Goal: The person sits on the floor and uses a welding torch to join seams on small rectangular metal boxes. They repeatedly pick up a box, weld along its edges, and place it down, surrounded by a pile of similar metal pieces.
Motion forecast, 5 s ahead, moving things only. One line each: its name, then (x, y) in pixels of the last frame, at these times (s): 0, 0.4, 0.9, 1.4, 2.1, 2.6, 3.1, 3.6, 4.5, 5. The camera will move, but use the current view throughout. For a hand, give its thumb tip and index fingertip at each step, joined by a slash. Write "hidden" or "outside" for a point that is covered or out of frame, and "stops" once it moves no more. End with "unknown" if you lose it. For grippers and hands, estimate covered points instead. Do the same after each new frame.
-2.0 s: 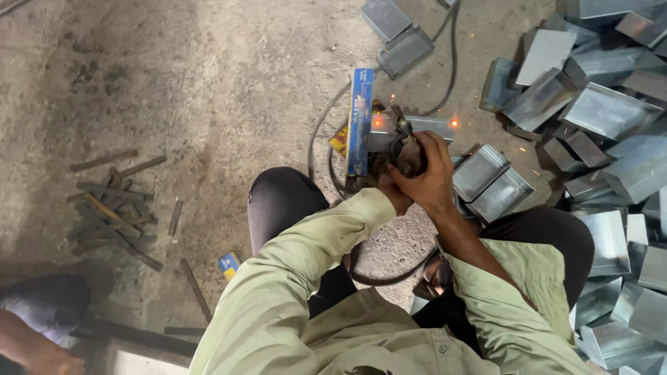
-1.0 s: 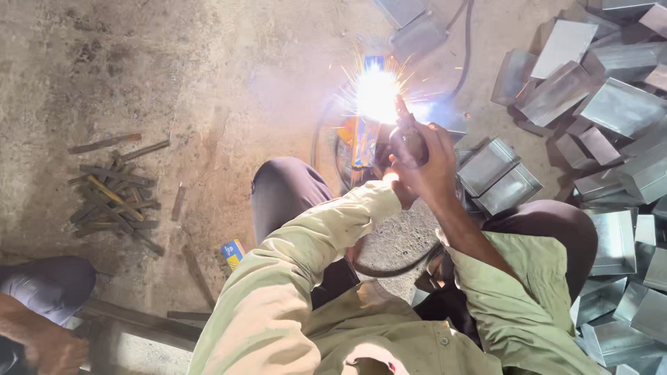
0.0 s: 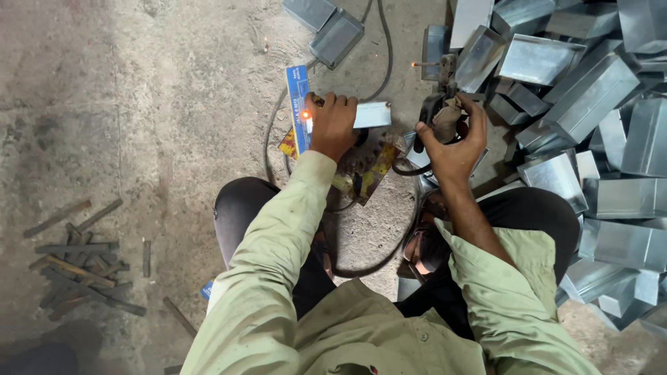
welding electrode holder with cable: (442, 112) (441, 111) (433, 113) (416, 125) (410, 127) (410, 126) (417, 138) (419, 124) (418, 130) (417, 129)
small rectangular metal box: (350, 115) (350, 107) (358, 103) (359, 95) (354, 101) (355, 99) (356, 100) stops
left hand: (349, 127)/(352, 108) (363, 119)/(345, 85) (342, 104)/(346, 102) (351, 122)/(348, 103) (349, 131)/(347, 105) (350, 131)/(349, 104) (350, 135)/(352, 105) stops
right hand: (421, 124)/(457, 97) (419, 125)/(455, 97) (411, 129)/(445, 101) (398, 141)/(428, 111) (393, 144)/(421, 112) (393, 142)/(422, 112) (422, 127)/(420, 126) (407, 143)/(430, 112) (399, 146)/(426, 112) (399, 147)/(425, 113)

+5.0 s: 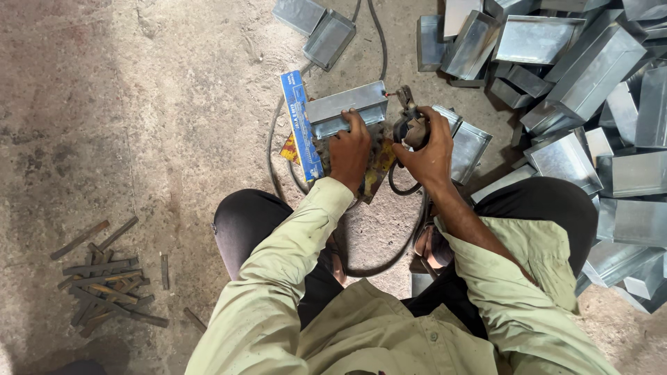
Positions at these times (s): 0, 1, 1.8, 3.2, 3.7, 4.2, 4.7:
welding electrode holder with cable: (412, 125) (413, 127) (420, 121) (419, 123) (417, 123) (416, 122) (404, 114)
right hand: (395, 144)/(418, 108) (396, 145)/(420, 109) (404, 142)/(430, 105) (406, 142)/(429, 107) (403, 142)/(425, 107) (403, 143)/(423, 107) (383, 137)/(413, 99)

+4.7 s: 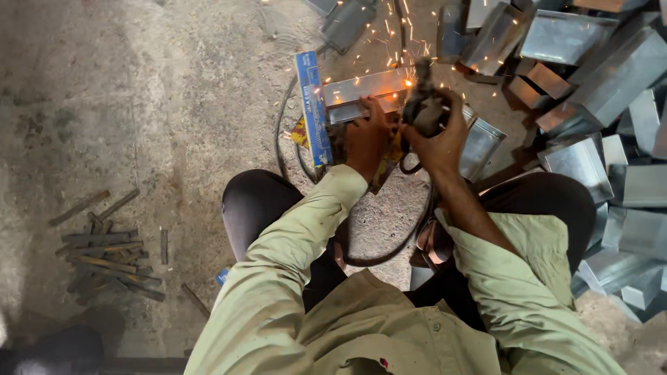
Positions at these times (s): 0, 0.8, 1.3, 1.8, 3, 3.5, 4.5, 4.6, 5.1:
welding electrode holder with cable: (424, 104) (353, 124) (352, 123) (356, 114) (580, 107) (533, 75) (466, 105) (450, 105) (416, 92)
small rectangular metal box: (480, 147) (480, 147) (480, 147) (480, 147) (480, 147) (480, 147) (371, 101) (372, 94) (357, 76)
left hand: (371, 120)/(366, 96) (399, 144)/(394, 120) stops
right hand: (400, 126)/(435, 90) (349, 147)/(358, 105) (348, 147)/(353, 105) (356, 137)/(360, 96) (619, 100)/(575, 95) (556, 74)/(529, 69) (447, 110)/(474, 93) (425, 117)/(465, 91) (393, 113)/(429, 72)

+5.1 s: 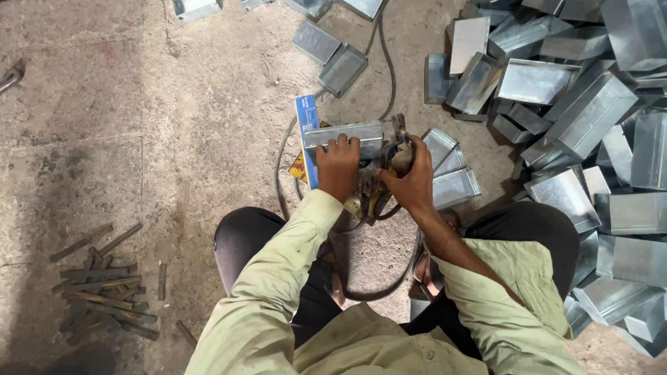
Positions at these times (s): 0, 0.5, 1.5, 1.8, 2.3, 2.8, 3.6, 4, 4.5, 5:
welding electrode holder with cable: (399, 153) (399, 150) (413, 140) (382, 142) (338, 156) (335, 159) (343, 150) (443, 126) (438, 135) (461, 150)
small rectangular metal box: (344, 142) (345, 137) (348, 135) (348, 145) (348, 145) (348, 145) (348, 145) (344, 137) (354, 123) (359, 129)
left hand: (349, 157)/(350, 145) (350, 163)/(350, 148) (358, 165)/(357, 151) (382, 192)/(377, 174) (337, 172)/(362, 156) (340, 173)/(361, 159) (378, 180)/(381, 174) (361, 145)/(362, 118) (360, 130)/(351, 113) (339, 123)/(344, 114)
right hand: (379, 171)/(410, 136) (379, 168)/(408, 132) (386, 156)/(422, 127) (367, 163)/(391, 126) (329, 180)/(340, 139) (327, 180)/(338, 141) (337, 167)/(355, 133) (442, 118)/(454, 105) (435, 134)/(450, 122) (480, 146)/(460, 137)

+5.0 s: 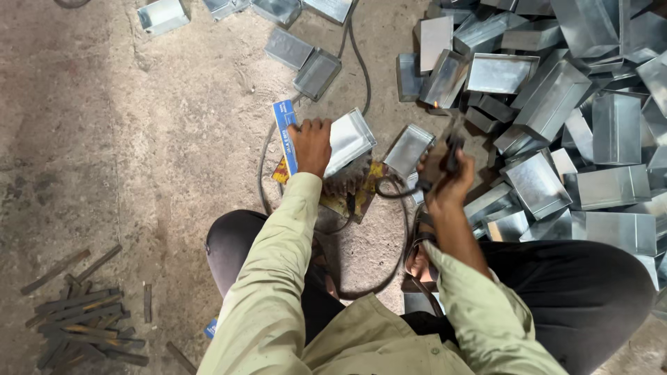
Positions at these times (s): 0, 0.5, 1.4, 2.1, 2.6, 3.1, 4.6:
welding electrode holder with cable: (444, 156) (430, 131) (394, 162) (394, 165) (390, 162) (402, 154) (365, 147)
left hand: (322, 136)/(327, 127) (336, 149)/(336, 142) (336, 170)/(330, 145) (338, 173)/(333, 146) (336, 163)/(330, 143) (340, 172)/(334, 146) (374, 202)/(367, 189)
right hand: (462, 151)/(442, 143) (420, 143)/(447, 121) (382, 184)/(397, 149) (383, 184)/(399, 148) (381, 185)/(397, 148) (388, 178)/(410, 141) (354, 171)/(372, 133)

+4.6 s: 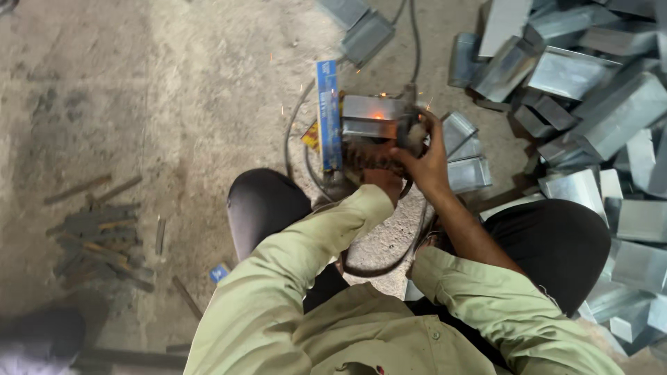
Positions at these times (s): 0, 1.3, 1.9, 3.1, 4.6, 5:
welding electrode holder with cable: (411, 127) (366, 140) (455, 112) (655, 118) (441, 126) (433, 124)
small rectangular metal box: (454, 134) (454, 134) hidden (458, 127) (382, 110) (378, 102)
left hand: (400, 187)/(395, 172) (361, 160)/(385, 153) (408, 158)/(395, 156) (472, 104)/(468, 87) (364, 119)/(368, 88) (377, 126)/(384, 110)
right hand: (395, 149)/(422, 113) (354, 163)/(372, 125) (431, 126)/(474, 93) outside (417, 137)/(459, 111) (412, 140)/(448, 107)

